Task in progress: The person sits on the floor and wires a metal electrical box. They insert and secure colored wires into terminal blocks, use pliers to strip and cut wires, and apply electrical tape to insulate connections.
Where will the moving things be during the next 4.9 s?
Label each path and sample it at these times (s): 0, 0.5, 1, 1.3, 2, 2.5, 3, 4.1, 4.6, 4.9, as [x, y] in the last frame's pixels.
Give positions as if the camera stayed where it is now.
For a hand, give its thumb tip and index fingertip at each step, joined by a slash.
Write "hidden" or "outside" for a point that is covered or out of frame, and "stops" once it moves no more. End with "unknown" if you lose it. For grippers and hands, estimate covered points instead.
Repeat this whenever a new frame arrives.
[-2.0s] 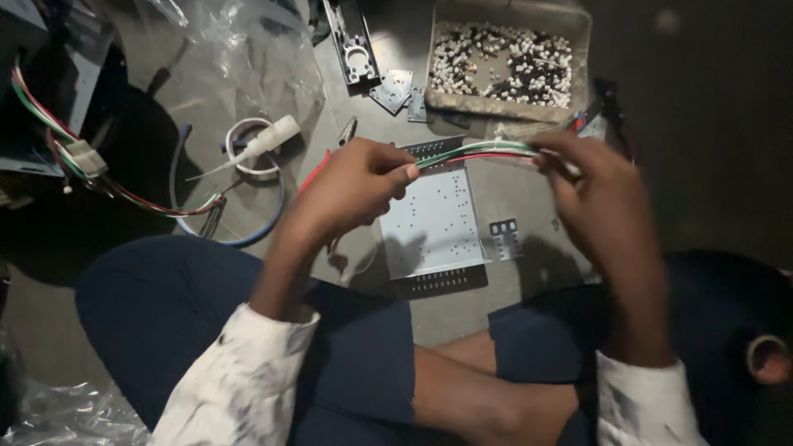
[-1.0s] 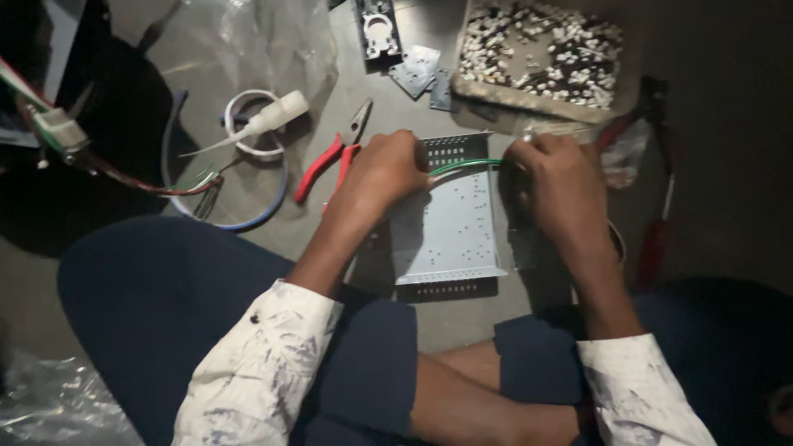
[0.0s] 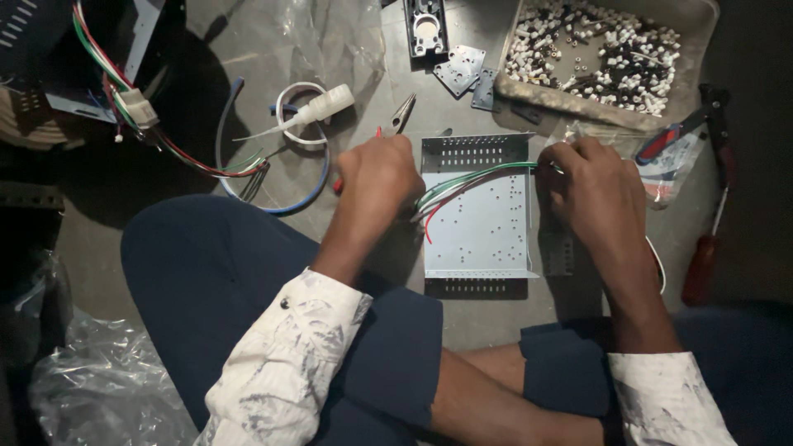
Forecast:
multicolored wire harness with white connector: [511, 167] [498, 162] [497, 165] [494, 161] [498, 161] [485, 158] [502, 160] stops
left hand: [402, 169]/[401, 162] [444, 167]/[482, 113] [419, 172]/[422, 154] [416, 164]/[418, 162] [462, 175]/[482, 130] [410, 167]/[414, 160] [419, 165]/[422, 157] [417, 172]/[419, 167] [412, 202]/[406, 168] [398, 181]/[394, 158]
right hand: [557, 196]/[551, 158] [547, 191]/[541, 152] [545, 190]/[537, 147] [537, 185]/[530, 149] [540, 191]/[533, 151] [518, 180]/[510, 137] [530, 183]/[529, 140] [535, 187]/[532, 150] [531, 191]/[532, 154] [524, 186]/[531, 155]

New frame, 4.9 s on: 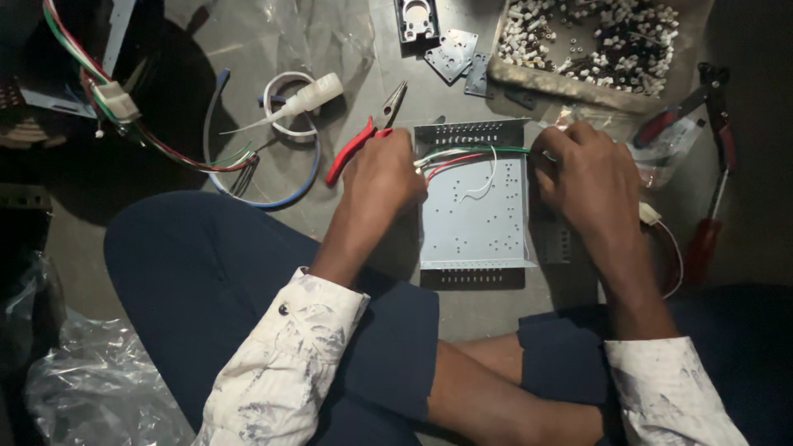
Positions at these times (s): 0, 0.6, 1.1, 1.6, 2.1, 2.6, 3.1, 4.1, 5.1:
multicolored wire harness with white connector: [513, 151] [509, 149] [510, 148] [510, 146] [511, 146] [511, 146] [512, 143] [504, 141] [511, 124]
left hand: [409, 177]/[403, 153] [408, 166]/[401, 149] [407, 154]/[402, 137] [406, 163]/[403, 143] [415, 159]/[405, 146] [412, 166]/[401, 146] [481, 156]/[490, 129] [457, 142]/[449, 136] [496, 155]/[492, 148]
right hand: [540, 174]/[546, 143] [537, 174]/[533, 137] [532, 168]/[535, 144] [532, 170]/[533, 142] [531, 165]/[533, 137] [530, 165]/[531, 139] [529, 163]/[532, 136] [536, 167]/[523, 131] [526, 132]/[527, 116]

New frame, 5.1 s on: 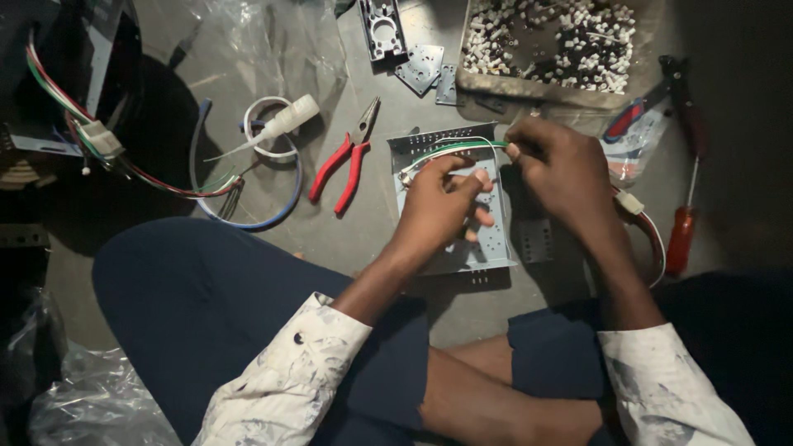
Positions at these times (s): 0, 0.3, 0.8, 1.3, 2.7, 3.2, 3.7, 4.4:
multicolored wire harness with white connector: [496, 145] [496, 144] [494, 140] [497, 136] [520, 118] [506, 125] [487, 146] [488, 155]
left hand: [483, 175]/[480, 167] [473, 138]/[471, 128] [467, 131]/[463, 132] [454, 121]/[451, 123] [482, 142]/[486, 181] [443, 139]/[440, 126] [502, 199]/[495, 214] [408, 169]/[399, 162]
right hand: [510, 151]/[510, 136] [508, 153]/[510, 145] [507, 151]/[504, 152] [509, 146]/[505, 145] [530, 123]/[529, 126] [513, 127]/[513, 123] [507, 149]/[502, 133] [508, 163]/[507, 145]

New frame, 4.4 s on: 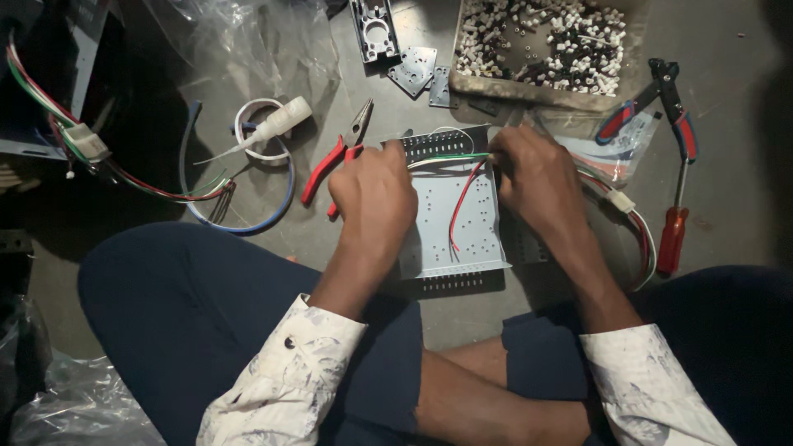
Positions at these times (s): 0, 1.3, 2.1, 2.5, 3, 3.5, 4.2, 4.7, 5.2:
left hand: [402, 172]/[393, 165] [476, 174]/[474, 164] [469, 178]/[461, 145] [399, 200]/[372, 178] [386, 180]/[384, 143] [389, 177]/[378, 154] [391, 173]/[388, 145] [393, 172]/[390, 151] [396, 176]/[382, 152]
right hand: [502, 165]/[500, 147] [501, 166]/[503, 150] [508, 183]/[504, 156] [513, 180]/[505, 156] [514, 183]/[508, 148] [504, 173]/[497, 147] [503, 177]/[493, 146] [507, 171]/[493, 149] [511, 181]/[498, 153]

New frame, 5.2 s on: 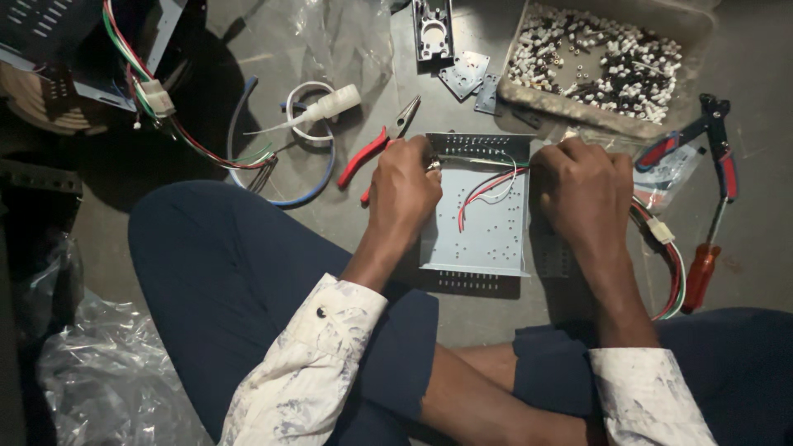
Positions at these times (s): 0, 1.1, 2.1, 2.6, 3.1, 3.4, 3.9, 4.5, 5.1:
left hand: [436, 170]/[427, 144] [485, 223]/[482, 215] [491, 248]/[486, 235] [489, 244]/[483, 231] [505, 227]/[479, 218] [504, 202]/[487, 184] [508, 205]/[499, 198] [497, 241]/[491, 241] [498, 245]/[480, 244]

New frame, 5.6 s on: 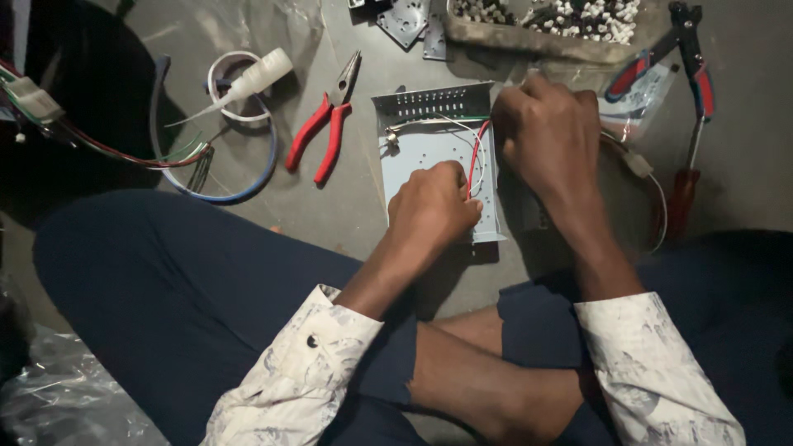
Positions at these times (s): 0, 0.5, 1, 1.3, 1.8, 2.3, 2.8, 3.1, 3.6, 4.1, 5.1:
left hand: [475, 204]/[460, 191] [484, 126]/[470, 118] [473, 134]/[482, 120] [475, 130]/[484, 115] [485, 124]/[490, 105] [457, 194]/[429, 184] [467, 212]/[455, 207] [462, 208]/[456, 206] [426, 192]/[401, 180] [390, 141]/[368, 108] [391, 151]/[362, 124]
right hand: [515, 136]/[505, 109] [514, 141]/[505, 113] [517, 140]/[509, 109] [528, 124]/[511, 108] [522, 133]/[512, 109] [514, 128]/[501, 106] [513, 129]/[503, 108] [511, 129]/[499, 106] [508, 134]/[502, 112] stops

